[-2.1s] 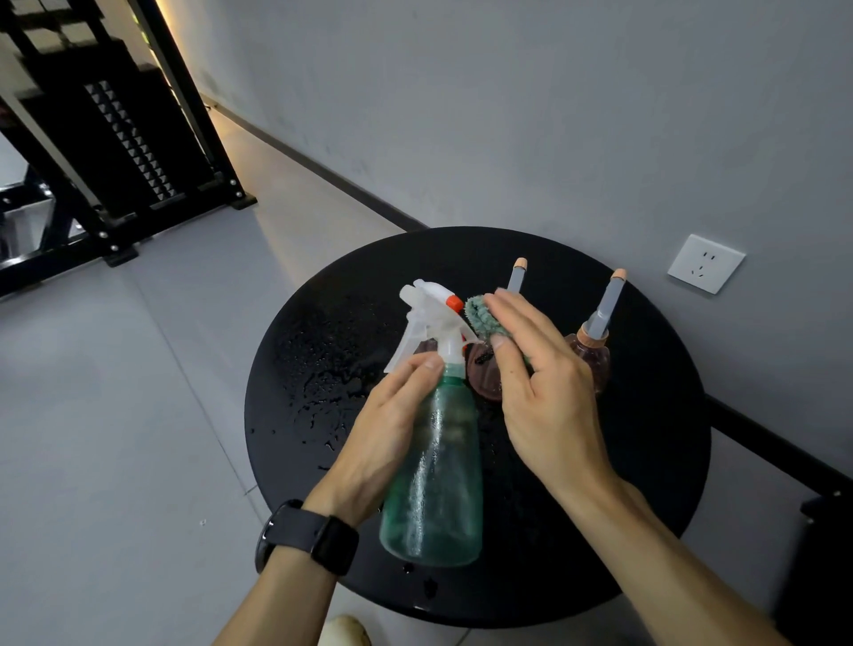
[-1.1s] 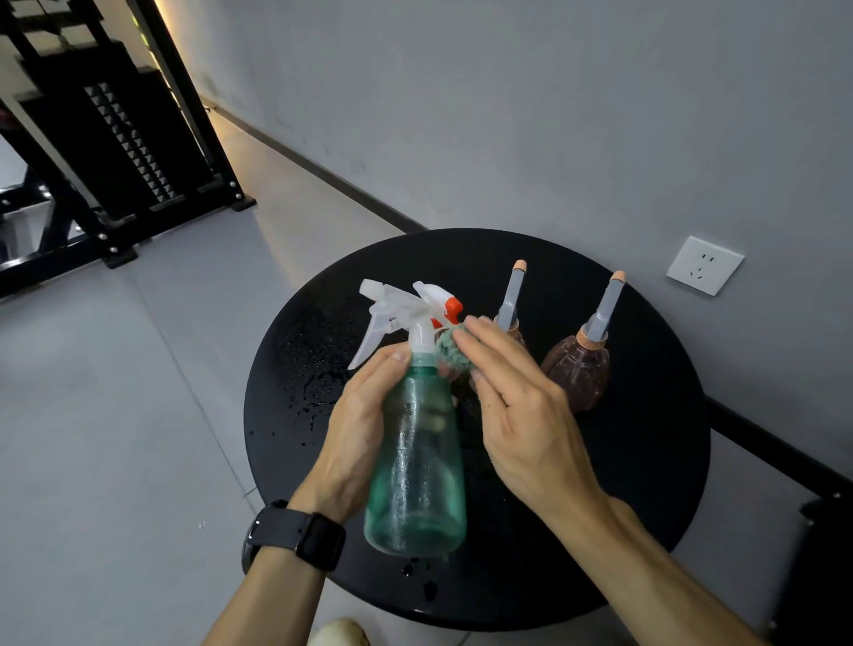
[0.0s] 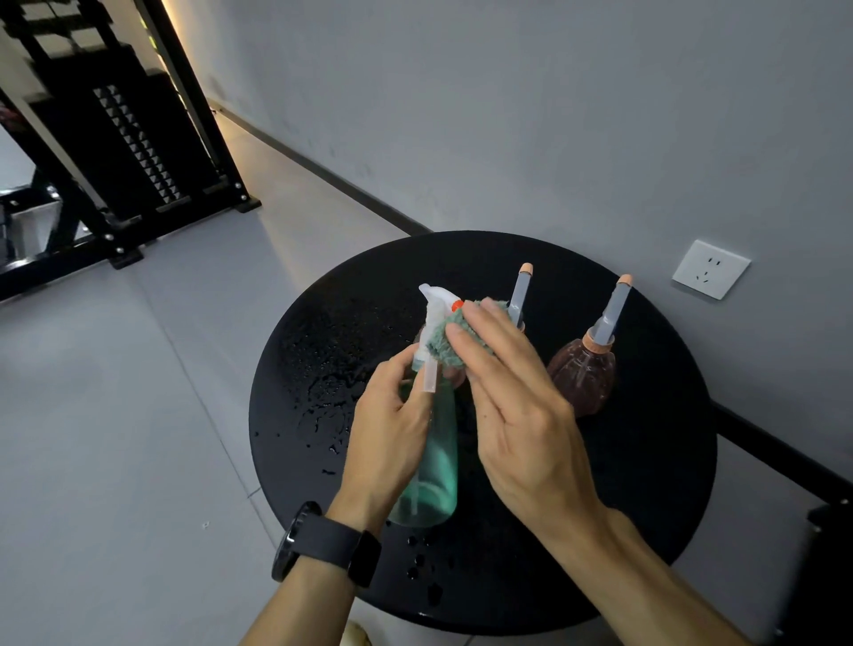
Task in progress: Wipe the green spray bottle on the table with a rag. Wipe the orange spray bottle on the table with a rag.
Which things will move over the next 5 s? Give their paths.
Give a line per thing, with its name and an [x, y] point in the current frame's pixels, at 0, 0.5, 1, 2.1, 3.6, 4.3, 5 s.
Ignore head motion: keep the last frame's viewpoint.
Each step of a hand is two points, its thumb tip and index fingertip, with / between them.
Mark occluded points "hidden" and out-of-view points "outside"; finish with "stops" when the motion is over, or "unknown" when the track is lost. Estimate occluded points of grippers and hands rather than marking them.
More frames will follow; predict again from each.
green spray bottle: [433, 433] [433, 442] [423, 431] [402, 410] [355, 401] [350, 394] [350, 394]
orange spray bottle: [449, 306] [449, 306] [449, 306] [449, 306] [449, 306] [449, 306] [471, 358]
green rag: [453, 340] [434, 350] [444, 358] [483, 342] [457, 371] [507, 356] [510, 350]
left hand: [433, 356]/[444, 350] [425, 373]/[446, 368] [410, 348]/[426, 355] [380, 337]/[401, 342] [337, 361]/[352, 363] [435, 365]/[427, 352] [456, 320]/[444, 325]
right hand: [477, 370]/[463, 316] [459, 381]/[442, 332] [470, 382]/[456, 336] [499, 361]/[483, 319] [482, 399]/[463, 352] [526, 382]/[517, 339] [534, 374]/[521, 330]

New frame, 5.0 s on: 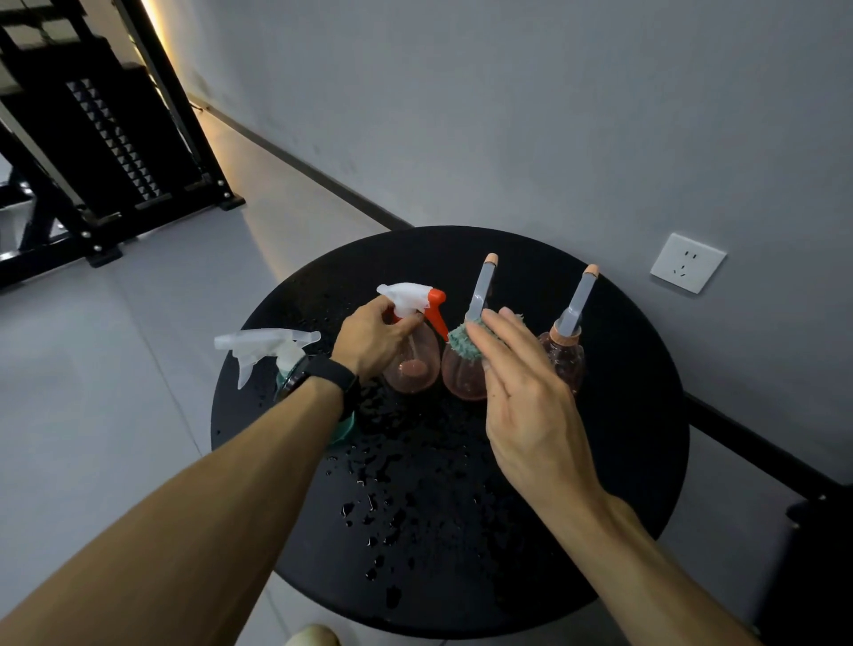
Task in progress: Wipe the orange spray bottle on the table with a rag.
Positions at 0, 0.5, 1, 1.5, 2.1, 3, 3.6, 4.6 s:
orange spray bottle: [412, 346] [398, 409] [384, 392] [397, 372] [391, 361] [398, 359] [396, 320] [385, 324]
green rag: [467, 341] [406, 370] [396, 402] [393, 375] [388, 355] [394, 330] [379, 364] [378, 366]
left hand: [419, 312]/[409, 318] [415, 319]/[399, 353] [401, 317]/[428, 346] [365, 328]/[432, 347] [382, 309]/[446, 336] [391, 311]/[445, 330] [379, 302]/[436, 329] [371, 304]/[427, 331]
right hand: [492, 365]/[478, 320] [433, 394]/[414, 340] [373, 442]/[384, 363] [380, 406]/[390, 327] [399, 377]/[397, 326] [411, 350]/[407, 296] [386, 389]/[379, 337] [384, 389]/[379, 342]

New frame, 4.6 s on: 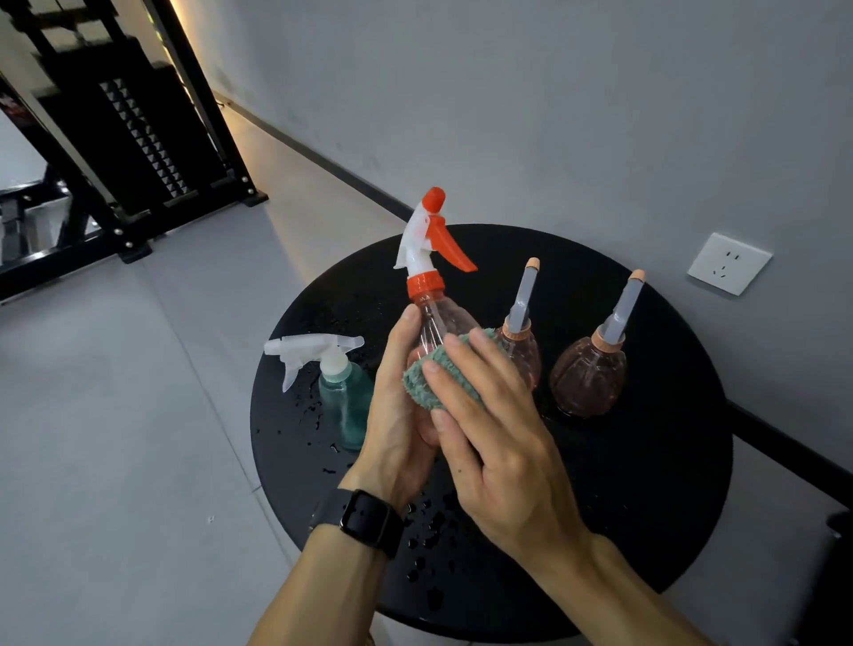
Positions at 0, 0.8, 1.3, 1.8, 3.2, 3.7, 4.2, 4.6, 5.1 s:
orange spray bottle: [443, 336] [456, 362] [443, 339] [474, 366] [445, 338] [453, 352] [456, 354] [447, 338] [463, 376]
green rag: [433, 377] [457, 347] [443, 369] [481, 333] [455, 347] [454, 350] [465, 342] [445, 356] [458, 337]
left hand: [422, 313]/[478, 341] [425, 313]/[495, 332] [430, 307]/[484, 333] [459, 316]/[512, 337] [419, 304]/[475, 323] [436, 315]/[489, 340] [446, 306]/[492, 328] [435, 304]/[477, 320] [450, 323]/[506, 351]
right hand: [440, 400]/[434, 353] [468, 366]/[462, 316] [457, 390]/[448, 337] [496, 344]/[496, 292] [467, 371]/[473, 312] [469, 368]/[465, 313] [481, 358]/[479, 304] [456, 378]/[449, 324] [473, 357]/[464, 306]

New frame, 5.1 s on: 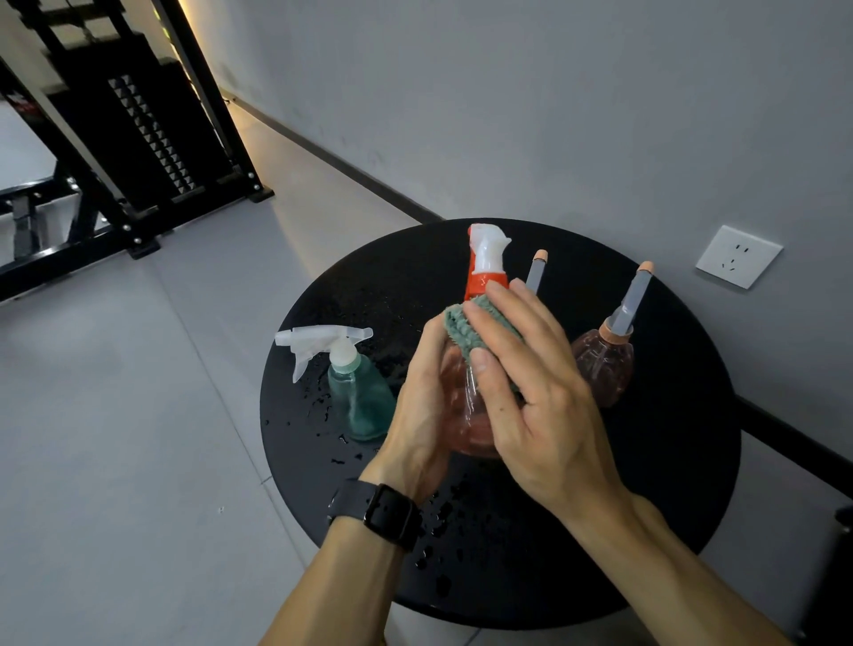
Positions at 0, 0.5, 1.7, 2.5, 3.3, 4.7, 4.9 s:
orange spray bottle: [472, 366] [453, 322] [451, 340] [460, 353] [475, 367] [446, 318] [445, 317]
green rag: [468, 326] [436, 359] [448, 346] [471, 334] [489, 322] [452, 351] [457, 352]
left hand: [460, 313]/[514, 341] [436, 285]/[480, 315] [448, 298]/[487, 315] [452, 295]/[507, 318] [477, 318]/[515, 348] [416, 295]/[512, 315] [413, 291]/[510, 315]
right hand: [483, 346]/[474, 296] [443, 383]/[440, 329] [461, 365]/[456, 315] [480, 352]/[474, 297] [498, 330]/[491, 281] [459, 383]/[460, 326] [465, 383]/[468, 326]

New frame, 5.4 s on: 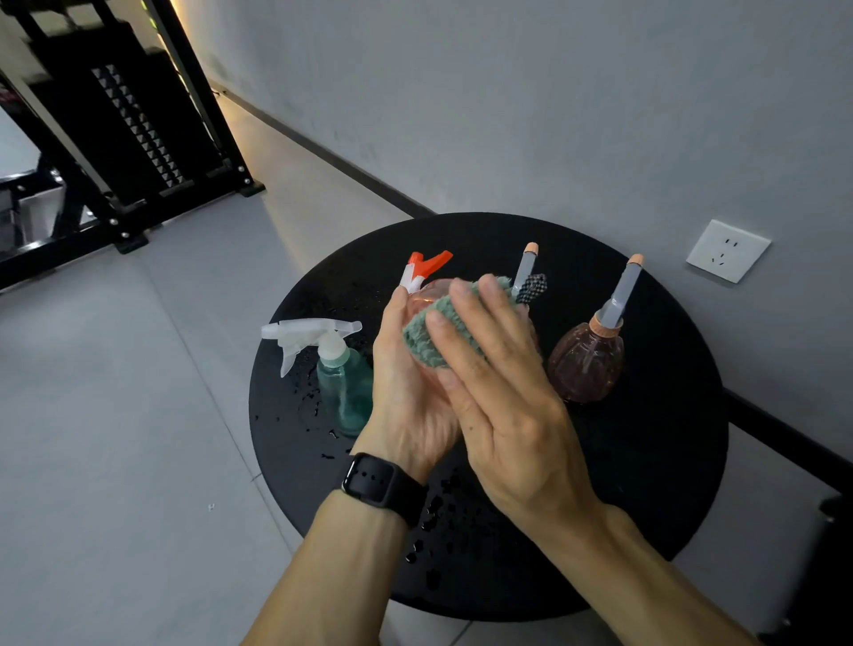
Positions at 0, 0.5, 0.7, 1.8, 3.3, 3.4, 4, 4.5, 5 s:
orange spray bottle: [426, 301] [437, 332] [474, 359] [507, 388] [456, 364] [453, 367] [452, 360] stops
green rag: [437, 333] [498, 315] [531, 281] [550, 271] [557, 270] [560, 266] [527, 292] [502, 312] [499, 303]
left hand: [412, 290]/[496, 309] [432, 284]/[464, 310] [489, 323]/[487, 317] [538, 374]/[527, 339] [487, 341]/[471, 318] [491, 352]/[471, 328] unknown
right hand: [447, 359]/[446, 303] [509, 337]/[524, 284] [539, 309]/[551, 259] [557, 310]/[559, 265] [568, 307]/[575, 259] [572, 301]/[578, 255] unknown

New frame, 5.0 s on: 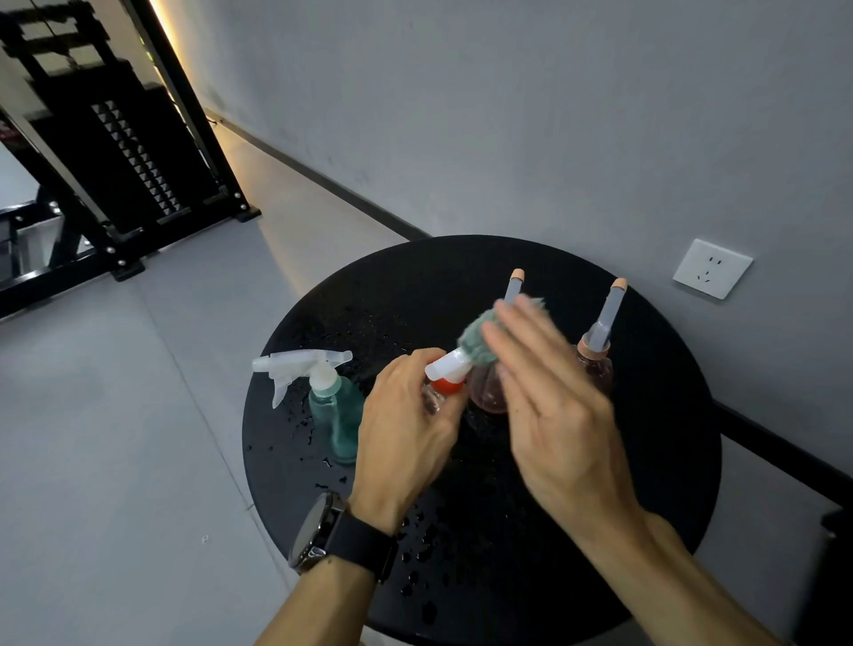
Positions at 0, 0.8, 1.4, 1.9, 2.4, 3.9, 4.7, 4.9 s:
orange spray bottle: [441, 389] [436, 403] [472, 449] [484, 472] [465, 452] [461, 445] [454, 443] [452, 443]
green rag: [484, 334] [535, 314] [523, 322] [466, 343] [477, 359] [445, 363] [444, 371] [444, 373]
left hand: [468, 383]/[460, 375] [483, 374]/[432, 376] [465, 347]/[472, 358] [483, 374]/[508, 362] [448, 353]/[483, 355] [451, 374]/[470, 374] unknown
right hand: [503, 366]/[498, 317] [549, 343]/[545, 301] [535, 342]/[529, 300] [484, 368]/[468, 321] [497, 384]/[476, 343] [469, 382]/[452, 338] unknown

